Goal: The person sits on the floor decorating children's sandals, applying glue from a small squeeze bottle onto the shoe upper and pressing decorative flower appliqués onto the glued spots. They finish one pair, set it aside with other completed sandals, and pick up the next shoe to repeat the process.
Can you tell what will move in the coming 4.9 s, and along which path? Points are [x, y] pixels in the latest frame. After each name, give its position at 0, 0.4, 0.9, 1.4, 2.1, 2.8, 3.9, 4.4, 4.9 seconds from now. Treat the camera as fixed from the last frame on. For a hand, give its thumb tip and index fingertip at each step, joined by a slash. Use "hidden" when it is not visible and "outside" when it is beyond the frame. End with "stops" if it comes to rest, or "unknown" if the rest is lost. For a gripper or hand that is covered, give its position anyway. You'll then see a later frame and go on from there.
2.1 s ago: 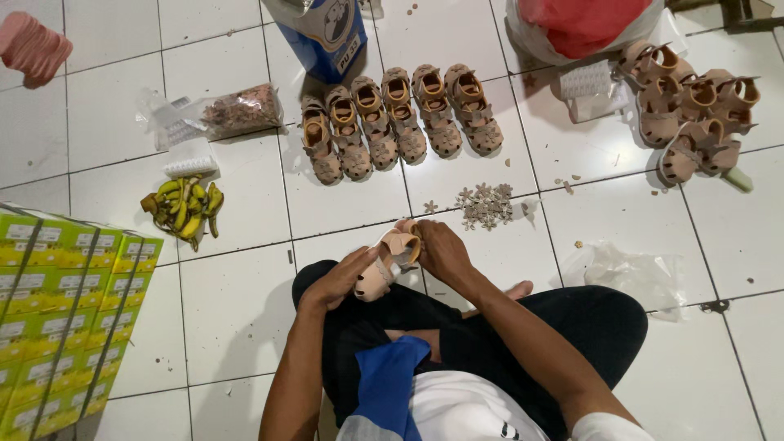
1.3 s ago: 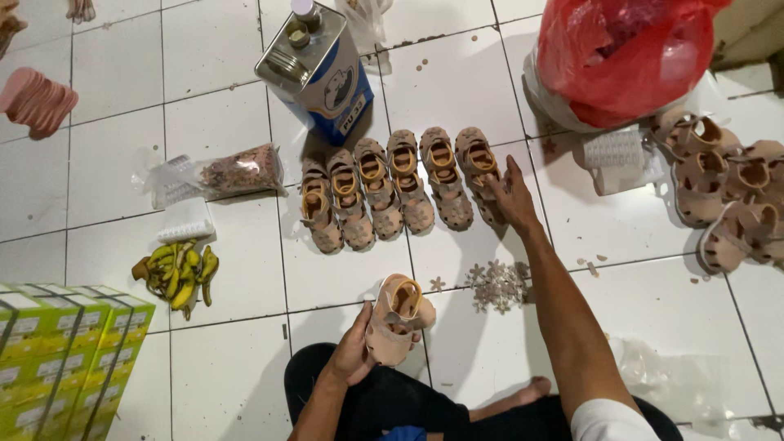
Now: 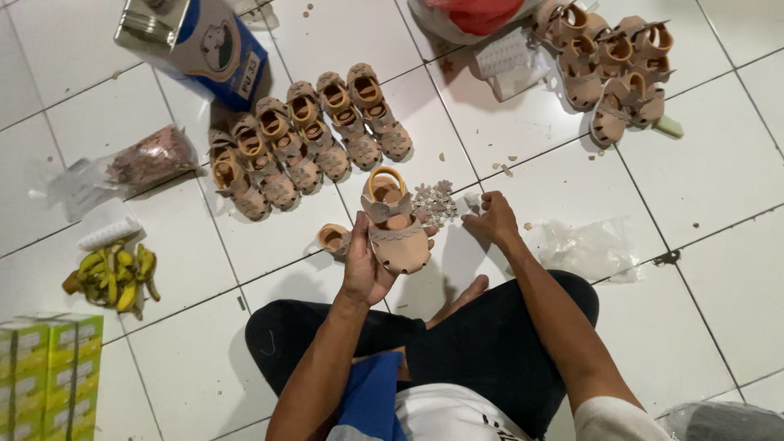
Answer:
beige child's sandal: [394, 223] [375, 223] [358, 232] [357, 249] [369, 263] [364, 223] [369, 222] stops
small glue squeeze bottle: [473, 205] [462, 201] [452, 279] [382, 308] [373, 240] [458, 312] [440, 309] stops
left hand: [356, 214]/[406, 203] [333, 217]/[386, 202] [310, 230]/[368, 207] [323, 250]/[353, 219] [333, 249]/[380, 234] [316, 224]/[354, 197] [320, 226]/[359, 198] stops
right hand: [460, 215]/[484, 191] [454, 201]/[472, 200] [479, 259]/[469, 248] [425, 275]/[417, 259] [396, 219]/[396, 206] [484, 287]/[486, 272] [460, 288]/[471, 281] stops

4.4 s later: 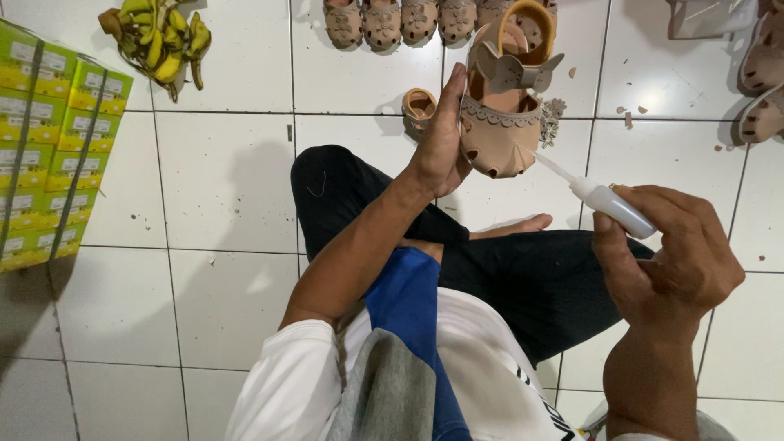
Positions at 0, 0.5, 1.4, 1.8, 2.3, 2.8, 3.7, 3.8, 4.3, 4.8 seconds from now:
beige child's sandal: [506, 100] [507, 102] [506, 101] [505, 100] [509, 101] [467, 90] [451, 81] [446, 81] [458, 80] [513, 93]
small glue squeeze bottle: [614, 207] [615, 205] [618, 211] [617, 212] [614, 207] [616, 139] [584, 135] stops
taupe flower appliqué: hidden hidden hidden hidden hidden hidden hidden hidden [500, 104] [538, 168]
left hand: [457, 75]/[500, 67] [458, 75]/[508, 68] [458, 75]/[510, 67] [458, 73]/[506, 66] [461, 73]/[512, 67] [424, 67]/[474, 65] [409, 60]/[457, 58] [405, 61]/[454, 62] [417, 57]/[467, 58] [469, 68]/[513, 61]
right hand: [599, 208]/[627, 202] [602, 207]/[630, 196] [604, 209]/[630, 205] [604, 213]/[639, 206] [601, 205]/[633, 202] [601, 136]/[610, 136] [479, 106]/[485, 97] [472, 98]/[480, 98] [507, 104]/[514, 96] [550, 174]/[549, 168]

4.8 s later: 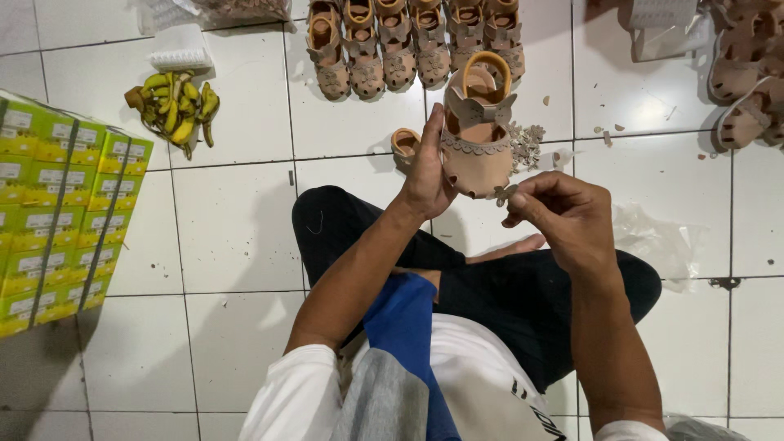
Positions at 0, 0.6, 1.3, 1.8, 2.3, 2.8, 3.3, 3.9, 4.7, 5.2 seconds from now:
beige child's sandal: [478, 129] [487, 137] [489, 144] [498, 153] [515, 181] [517, 185] [505, 184] [475, 141] [466, 104] [466, 104]
beige child's sandal: [405, 148] [405, 148] [405, 148] [405, 148] [405, 148] [405, 148] [405, 148] [405, 148] [448, 171] [467, 165]
taupe flower appliqué: [505, 194] [495, 186] [492, 197] [498, 205] [495, 225] [497, 225] [485, 224] [468, 162] [461, 125] hidden
left hand: [435, 111]/[476, 101] [441, 117]/[481, 107] [441, 123]/[480, 113] [458, 124]/[511, 128] [482, 139]/[521, 146] [485, 138]/[528, 149] [478, 145]/[512, 152] [465, 317]/[512, 320] [459, 323]/[477, 315] [435, 135]/[482, 147]
right hand: [516, 198]/[515, 193] [508, 193]/[514, 190] [504, 190]/[517, 198] [525, 203]/[531, 168] [497, 236]/[492, 202] [509, 239]/[501, 221] [488, 226]/[488, 222] [469, 163]/[481, 137] [455, 176]/[461, 164] [545, 171]/[563, 162]

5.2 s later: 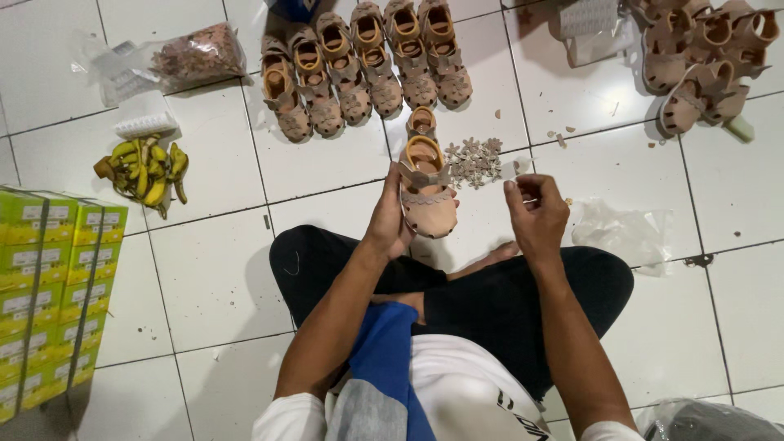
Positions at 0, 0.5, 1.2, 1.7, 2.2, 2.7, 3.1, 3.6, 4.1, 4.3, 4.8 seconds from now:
beige child's sandal: [426, 189] [442, 153] [421, 143] [420, 144] [422, 145] [424, 148] [427, 149] [425, 147] [427, 149] [425, 148] [398, 146]
small glue squeeze bottle: [518, 168] [530, 162] [540, 220] [526, 217] [519, 219] [523, 219] [524, 219] [529, 220] [522, 222] [526, 227] [565, 151]
left hand: [392, 165]/[439, 168] [402, 137]/[444, 128] [380, 134]/[418, 117] [382, 134]/[421, 116] [384, 136]/[419, 118] [387, 137]/[425, 119] [388, 137]/[425, 118] [386, 138]/[424, 120] [388, 138]/[424, 120] [385, 137]/[424, 119] [357, 138]/[398, 121]
right hand: [502, 183]/[518, 171] [511, 151]/[531, 157] [540, 224]/[554, 207] [526, 223]/[538, 208] [518, 224]/[531, 209] [524, 223]/[537, 210] [520, 223]/[536, 211] [524, 223]/[537, 210] [522, 229]/[535, 216] [520, 227]/[533, 214] [554, 154]/[563, 150]

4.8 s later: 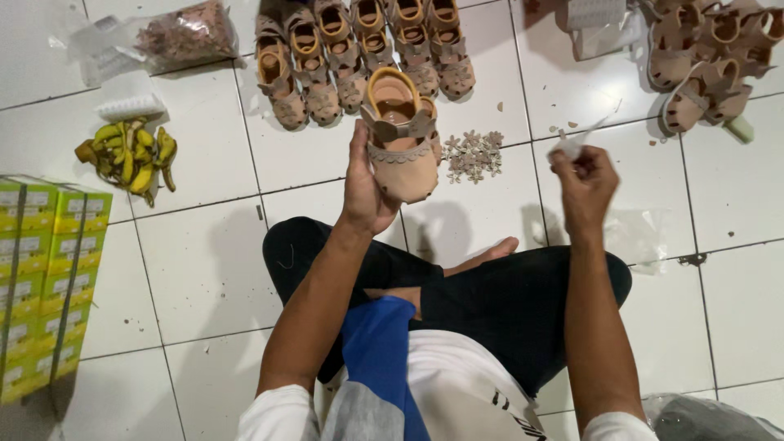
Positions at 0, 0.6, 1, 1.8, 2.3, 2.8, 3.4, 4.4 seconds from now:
beige child's sandal: [399, 137] [386, 142] [393, 150] [414, 150] [413, 150] [427, 150] [438, 145] [442, 148]
small glue squeeze bottle: [568, 147] [521, 158] stops
taupe flower appliqué: hidden hidden hidden [483, 160] [489, 160] [475, 172] [476, 206] [452, 193]
left hand: [356, 127]/[399, 111] [348, 131]/[388, 120] [352, 138]/[390, 125] [375, 138]/[417, 127] [372, 138]/[417, 129] [385, 135]/[429, 126] [393, 132]/[433, 115] [395, 135]/[436, 118]
right hand: [556, 149]/[565, 146] [498, 175]/[509, 176] [459, 159]/[471, 159] [495, 159]/[494, 150] [495, 158]/[499, 157] [489, 180]/[486, 164] [488, 209]/[482, 199] [463, 197]/[470, 195]

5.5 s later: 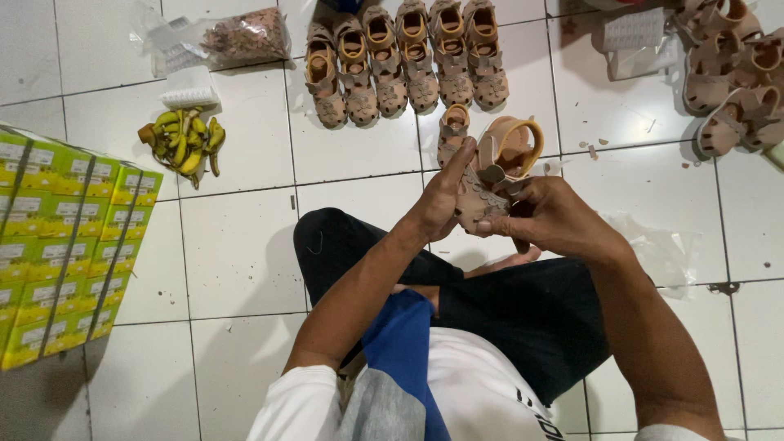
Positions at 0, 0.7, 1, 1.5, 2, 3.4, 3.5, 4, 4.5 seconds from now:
beige child's sandal: [453, 132] [453, 132] [453, 132] [453, 132] hidden [443, 145] [447, 158] [475, 213] [487, 222]
beige child's sandal: [496, 175] [501, 187] [497, 189] [492, 188] [457, 151] [390, 178] [383, 185] [393, 228] [405, 238]
taupe flower appliqué: hidden [453, 153] [453, 153] [453, 153] hidden [451, 161] [461, 172] hidden hidden
taupe flower appliqué: [485, 219] [487, 228] [481, 228] [477, 225] [473, 184] [383, 206] [368, 209] [359, 235] [377, 244]
left hand: [466, 144]/[504, 151] [476, 149]/[515, 166] [475, 151]/[513, 171] [471, 149]/[507, 171] [419, 143]/[438, 136] [363, 154]/[396, 160] [361, 154]/[392, 154] [398, 187]/[425, 178] [412, 190]/[440, 214]
right hand: [488, 233]/[491, 214] [497, 243]/[491, 229] [491, 237]/[490, 229] [477, 228]/[480, 231] [476, 205]/[493, 167] [433, 170]/[458, 129] [451, 191]/[461, 136] [500, 242]/[465, 181] [457, 267]/[448, 242]

